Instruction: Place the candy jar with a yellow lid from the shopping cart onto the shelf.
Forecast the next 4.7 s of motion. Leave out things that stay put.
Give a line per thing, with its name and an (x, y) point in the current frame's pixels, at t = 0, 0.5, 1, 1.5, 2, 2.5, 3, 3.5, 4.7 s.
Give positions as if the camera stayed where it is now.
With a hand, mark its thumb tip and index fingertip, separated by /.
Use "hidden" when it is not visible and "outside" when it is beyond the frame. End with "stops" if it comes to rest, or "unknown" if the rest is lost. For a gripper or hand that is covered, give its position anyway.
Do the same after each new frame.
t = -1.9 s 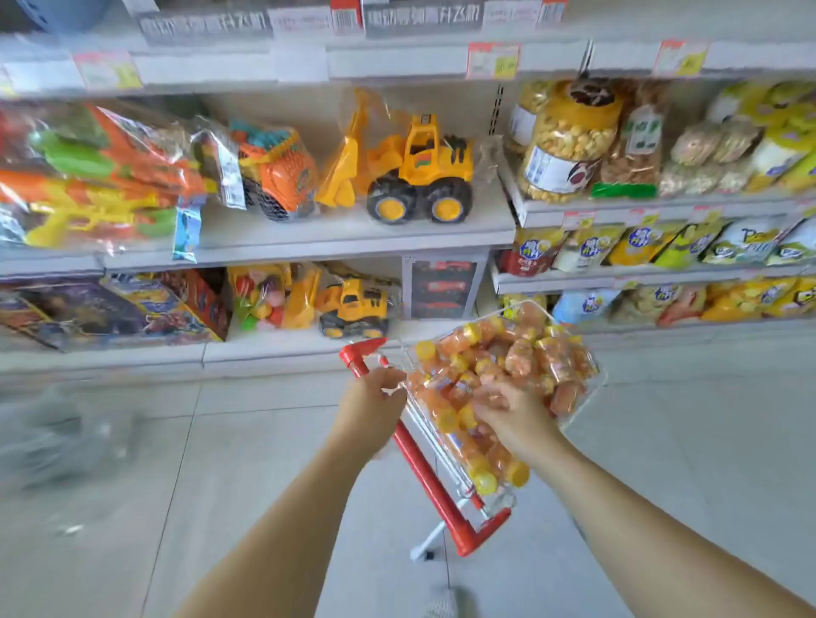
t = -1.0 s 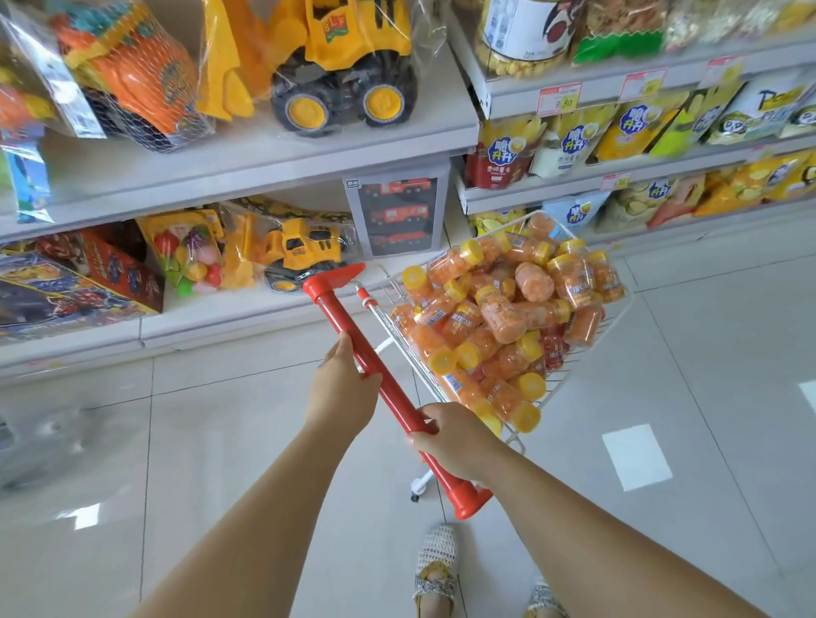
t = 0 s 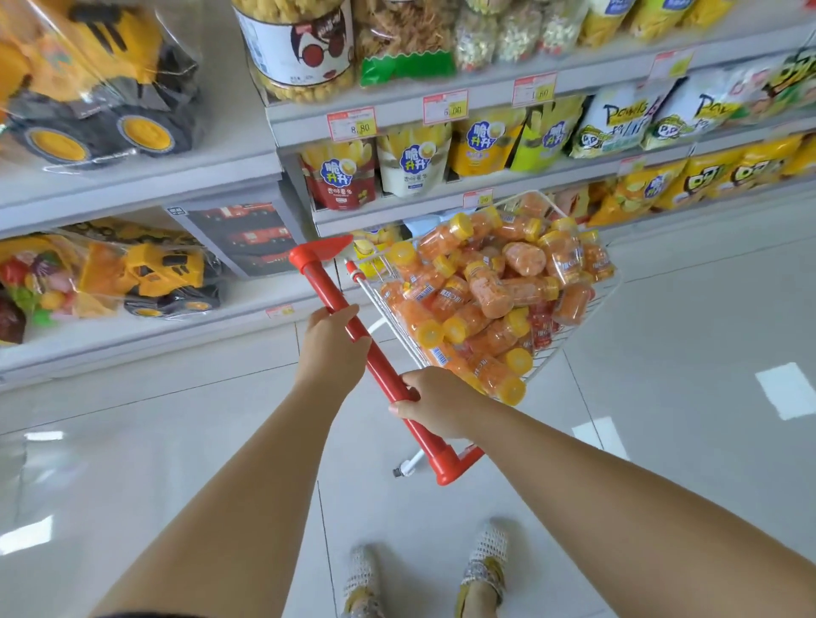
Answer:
small shopping cart with red handle: (469, 312) (507, 283) (510, 262) (524, 249) stops
orange candy jar with yellow lid: (488, 291) (517, 257) (504, 265) (535, 183) outside outside outside outside outside
left hand: (360, 336)/(352, 302) (391, 281)/(388, 250) (387, 271)/(381, 230) (508, 138)/(497, 121) outside outside outside outside outside
right hand: (389, 406)/(395, 402) (516, 249)/(522, 237) (501, 246)/(516, 210) (551, 144)/(537, 126) outside outside outside outside outside

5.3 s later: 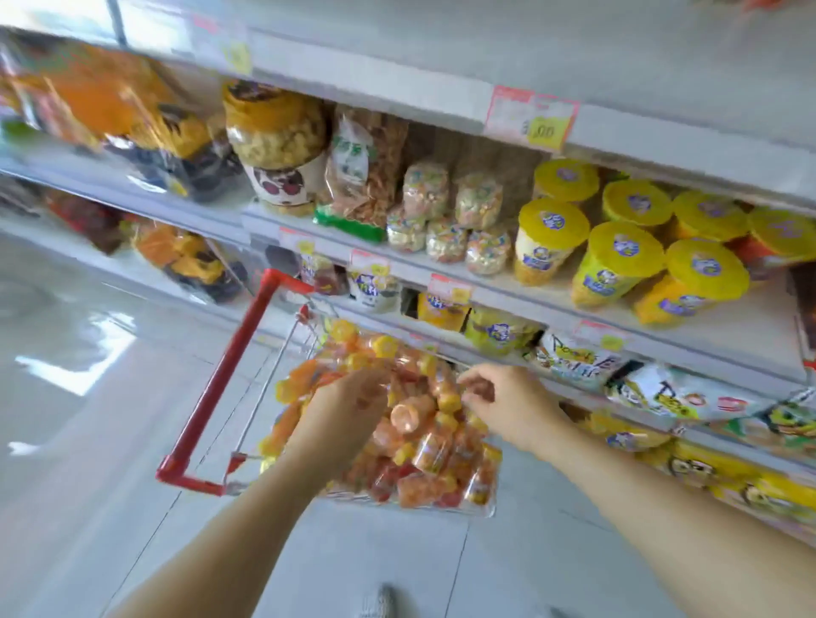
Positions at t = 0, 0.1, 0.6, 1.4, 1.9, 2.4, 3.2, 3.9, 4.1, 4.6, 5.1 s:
orange candy jar with yellow lid: hidden hidden (433, 437) (487, 377) outside outside outside stops
orange candy jar with yellow lid: hidden hidden hidden (395, 374) outside outside outside outside outside outside outside
left hand: (386, 404)/(396, 389) (353, 425)/(365, 416) (371, 446)/(392, 394) (413, 399)/(401, 376) outside outside outside outside outside outside outside
right hand: (462, 400)/(454, 394) (434, 425)/(428, 408) (403, 448)/(442, 405) (454, 395)/(487, 339) outside outside outside outside outside outside outside

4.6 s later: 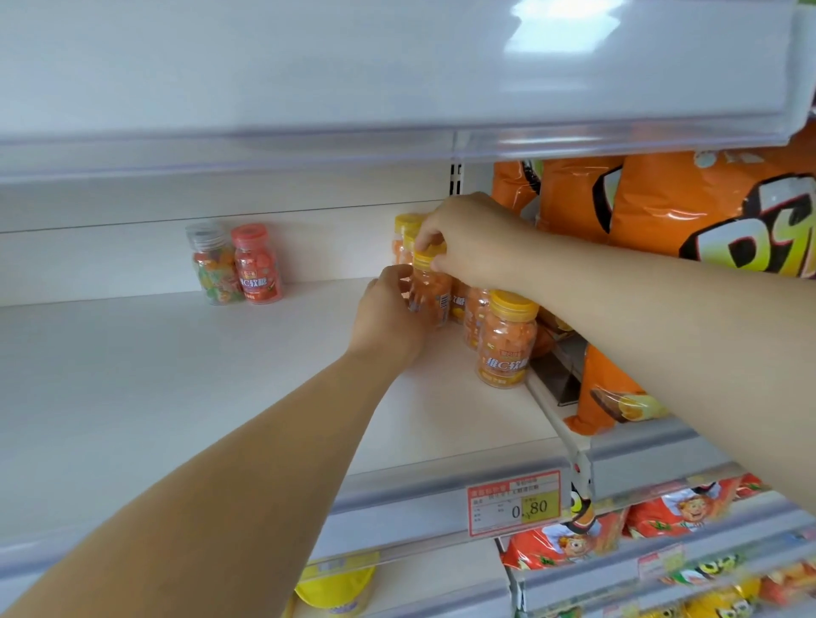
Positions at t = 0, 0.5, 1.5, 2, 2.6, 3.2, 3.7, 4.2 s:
left hand: (438, 307)/(412, 270) (429, 311)/(401, 268) (425, 302)/(410, 269) (432, 310)/(416, 276) (287, 528)/(304, 478) outside outside outside
right hand: (437, 260)/(414, 248) (438, 266)/(408, 249) (420, 274)/(449, 237) (478, 332)/(474, 287) (311, 550)/(306, 504) outside outside outside

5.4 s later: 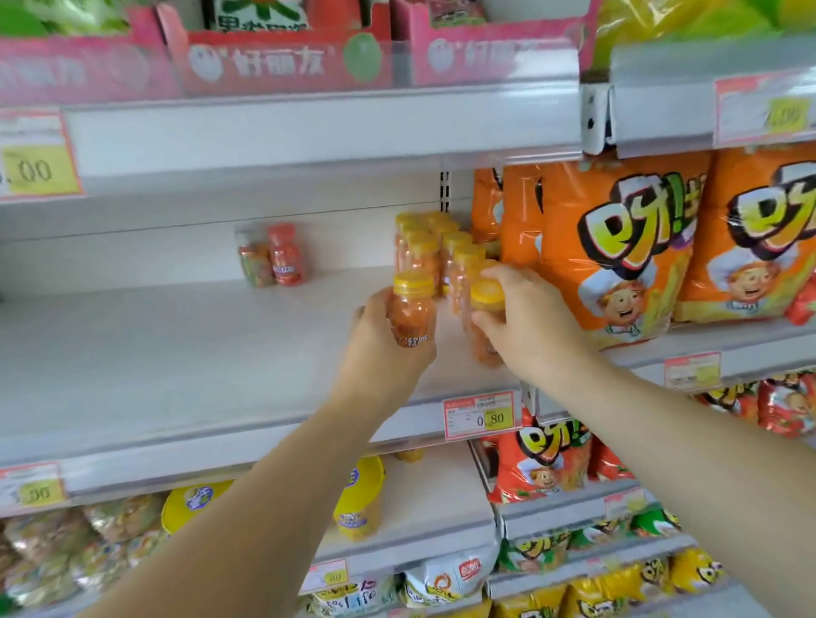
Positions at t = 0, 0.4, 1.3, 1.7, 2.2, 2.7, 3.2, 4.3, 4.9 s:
orange candy jar with yellow lid: (412, 312) (421, 298) (429, 281) (425, 273) stops
orange candy jar with yellow lid: outside outside outside outside outside outside outside (435, 305) (438, 283)
orange candy jar with yellow lid: outside outside outside outside outside outside outside (367, 319) (429, 319)
left hand: (430, 346)/(412, 299) (431, 319)/(419, 300) (440, 300)/(396, 259) (299, 569)/(312, 546) outside outside outside (381, 317)/(375, 301) (468, 349)/(424, 311)
right hand: (476, 311)/(481, 271) (496, 340)/(473, 273) (493, 350)/(486, 266) (375, 587)/(359, 568) outside outside outside (430, 295)/(420, 268) (401, 294)/(405, 275)

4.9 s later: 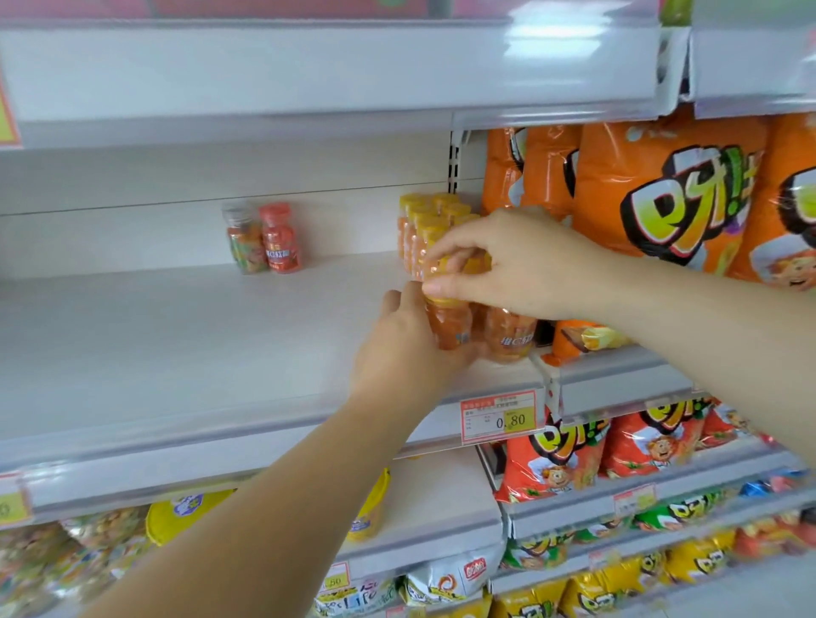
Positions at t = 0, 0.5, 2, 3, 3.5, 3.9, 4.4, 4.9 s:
orange candy jar with yellow lid: (447, 312) (469, 323) hidden hidden hidden (467, 323) stops
orange candy jar with yellow lid: outside outside outside outside outside outside (415, 409) (374, 267)
orange candy jar with yellow lid: hidden hidden outside outside outside outside (321, 415) (307, 304)
left hand: (487, 346)/(437, 302) (467, 352)/(450, 314) outside outside outside outside (346, 342)/(340, 327) (344, 288)/(314, 266)
right hand: (418, 283)/(419, 262) (462, 301)/(435, 276) outside outside outside outside (390, 387)/(384, 381) (336, 284)/(359, 227)

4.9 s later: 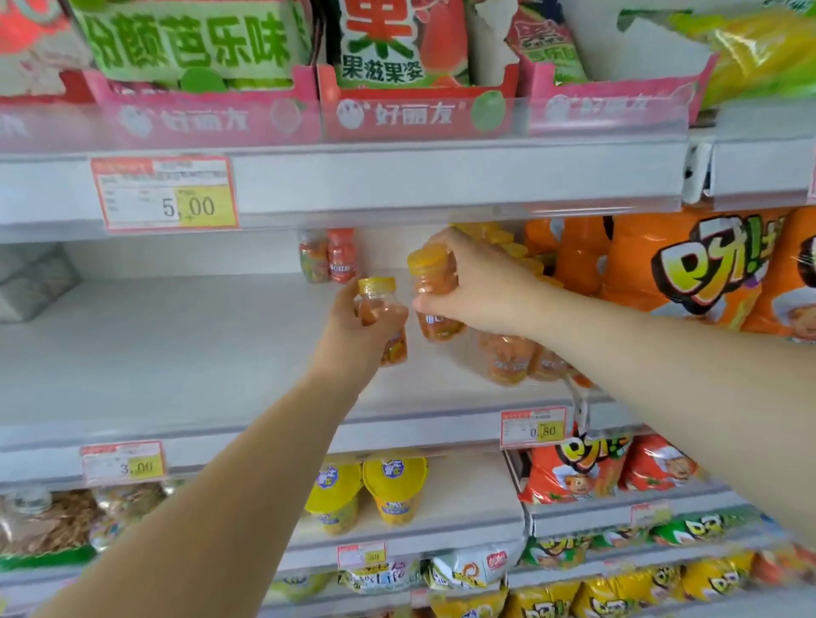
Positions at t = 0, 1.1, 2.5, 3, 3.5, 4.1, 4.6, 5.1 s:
orange candy jar with yellow lid: (436, 293) (436, 254) (420, 254) (420, 254) hidden hidden hidden hidden
orange candy jar with yellow lid: (380, 321) (395, 294) (430, 263) (433, 264) (416, 290) hidden hidden hidden
left hand: (408, 308)/(379, 286) (419, 296)/(397, 263) (402, 306)/(389, 273) (403, 310)/(392, 276) (374, 377)/(387, 345) outside outside outside
right hand: (406, 307)/(424, 258) (439, 246)/(430, 220) (425, 257)/(421, 228) (438, 252)/(426, 226) (396, 360)/(388, 342) outside outside outside

